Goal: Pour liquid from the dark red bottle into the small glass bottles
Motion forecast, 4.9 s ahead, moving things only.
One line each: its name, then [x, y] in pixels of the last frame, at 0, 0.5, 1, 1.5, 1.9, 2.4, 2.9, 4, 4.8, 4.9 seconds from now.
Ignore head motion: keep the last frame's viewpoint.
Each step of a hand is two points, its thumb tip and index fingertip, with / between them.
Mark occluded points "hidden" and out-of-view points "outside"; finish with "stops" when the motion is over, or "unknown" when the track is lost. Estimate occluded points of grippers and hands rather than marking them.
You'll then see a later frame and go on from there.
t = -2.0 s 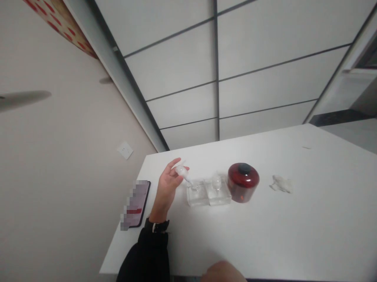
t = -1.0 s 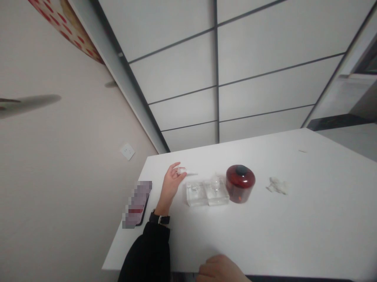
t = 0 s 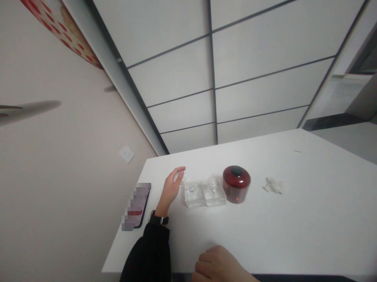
white pump dispenser top: [213, 183] [213, 183] [212, 193] [214, 195] [209, 185] [211, 183] [211, 184] [184, 174] [190, 177] [192, 179]
small square clear glass bottle: [194, 195] [198, 193] [198, 203] [200, 211] stops
small square clear glass bottle: [214, 194] [215, 193] [217, 203] [218, 206] stops
left hand: [183, 170]/[186, 170] [212, 206]/[208, 176] [211, 215]/[207, 185] [216, 204]/[215, 176] [208, 191]/[205, 168] [210, 190]/[209, 168] [212, 191]/[207, 168] [186, 175]/[189, 169] [195, 180]/[195, 174] [197, 177]/[197, 171]
right hand: outside outside outside outside outside outside outside outside [222, 273]/outside [256, 223]/[251, 233]

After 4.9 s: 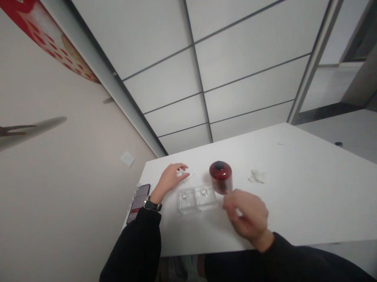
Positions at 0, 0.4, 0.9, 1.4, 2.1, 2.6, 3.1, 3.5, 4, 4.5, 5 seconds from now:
small square clear glass bottle: [187, 201] [187, 201] [187, 201] [187, 201] [187, 201] [187, 201] [187, 201] [187, 201] [186, 201] [185, 208] [181, 211]
round dark red bottle: [221, 177] [221, 177] [224, 181] [224, 181] [226, 182] [230, 182] [239, 183] [247, 189] [234, 215] [220, 218] [209, 210]
small black bottle cap: [219, 164] [219, 164] [220, 167] [221, 167] [217, 152] [216, 165] [217, 169] [218, 172] stops
left hand: [188, 174]/[189, 170] [216, 168]/[223, 155] [224, 169]/[225, 165] [223, 170]/[226, 163] [224, 156]/[222, 153] [222, 171]/[221, 165] unknown
right hand: [225, 204]/[221, 212] [226, 172]/[224, 160] [221, 177]/[219, 164] [221, 178]/[220, 164] [226, 181]/[222, 165] [230, 182]/[223, 165] [242, 180]/[231, 164] [252, 189]/[239, 172] [242, 229]/[221, 202] [222, 233]/[207, 210] [209, 217]/[199, 200]

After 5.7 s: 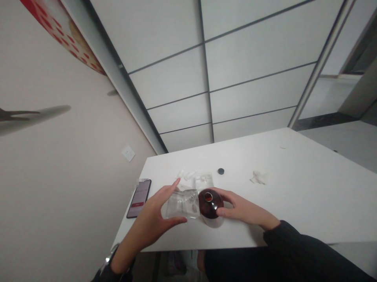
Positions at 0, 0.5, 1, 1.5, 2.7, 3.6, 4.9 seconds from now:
left hand: [184, 218]/[180, 180] [186, 213]/[187, 174] [185, 213]/[191, 174] [186, 212]/[193, 175] [183, 212]/[193, 176] stops

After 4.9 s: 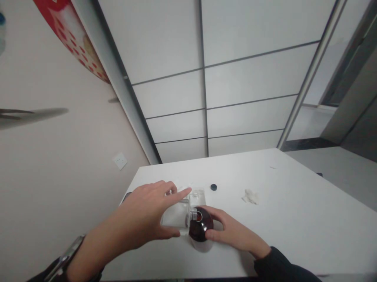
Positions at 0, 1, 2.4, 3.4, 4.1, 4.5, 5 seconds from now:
small square clear glass bottle: [177, 216] [178, 209] [180, 209] [182, 210] [185, 209] [186, 209] [189, 209]
left hand: [172, 230]/[188, 191] [174, 230]/[184, 195] [174, 225]/[187, 193] [176, 225]/[191, 193] [178, 225]/[195, 194] stops

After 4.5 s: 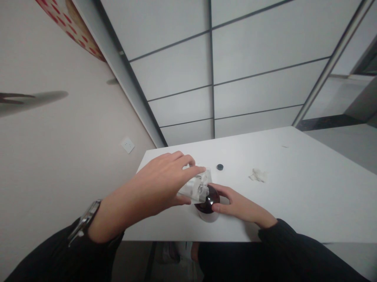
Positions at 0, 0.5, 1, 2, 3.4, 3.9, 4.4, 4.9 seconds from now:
small square clear glass bottle: [192, 186] [194, 186] [197, 186] [195, 186] [202, 189] [205, 190] [208, 190] [209, 190]
left hand: [186, 199]/[201, 172] [187, 199]/[201, 174] [189, 199]/[201, 175] [189, 203]/[202, 174] [202, 204]/[212, 187] [203, 206]/[212, 188] [206, 205]/[212, 187] [206, 204]/[211, 188]
right hand: [208, 208]/[198, 187] [207, 208]/[197, 188] [206, 208]/[197, 187] [207, 208]/[198, 187] [207, 208]/[199, 193] [207, 208]/[200, 193] stops

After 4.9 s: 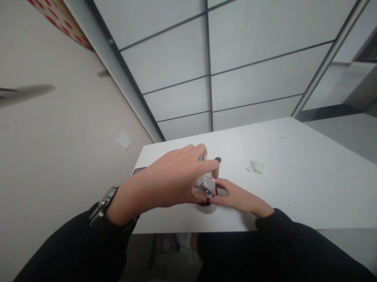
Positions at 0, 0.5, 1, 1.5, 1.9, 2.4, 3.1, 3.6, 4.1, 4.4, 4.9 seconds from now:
small square clear glass bottle: [204, 183] [206, 183] [209, 183] [210, 184] [210, 184] [210, 184] [207, 183] [197, 181] [186, 180] [187, 180] [196, 183]
left hand: [202, 197]/[207, 181] [204, 196]/[208, 179] [205, 194]/[210, 179] [207, 193]/[211, 179] [207, 193]/[210, 179] [206, 191]/[209, 179] [205, 194]/[208, 179] [198, 195]/[204, 176] [195, 194]/[197, 173] [195, 195]/[198, 174] [198, 196]/[204, 177]

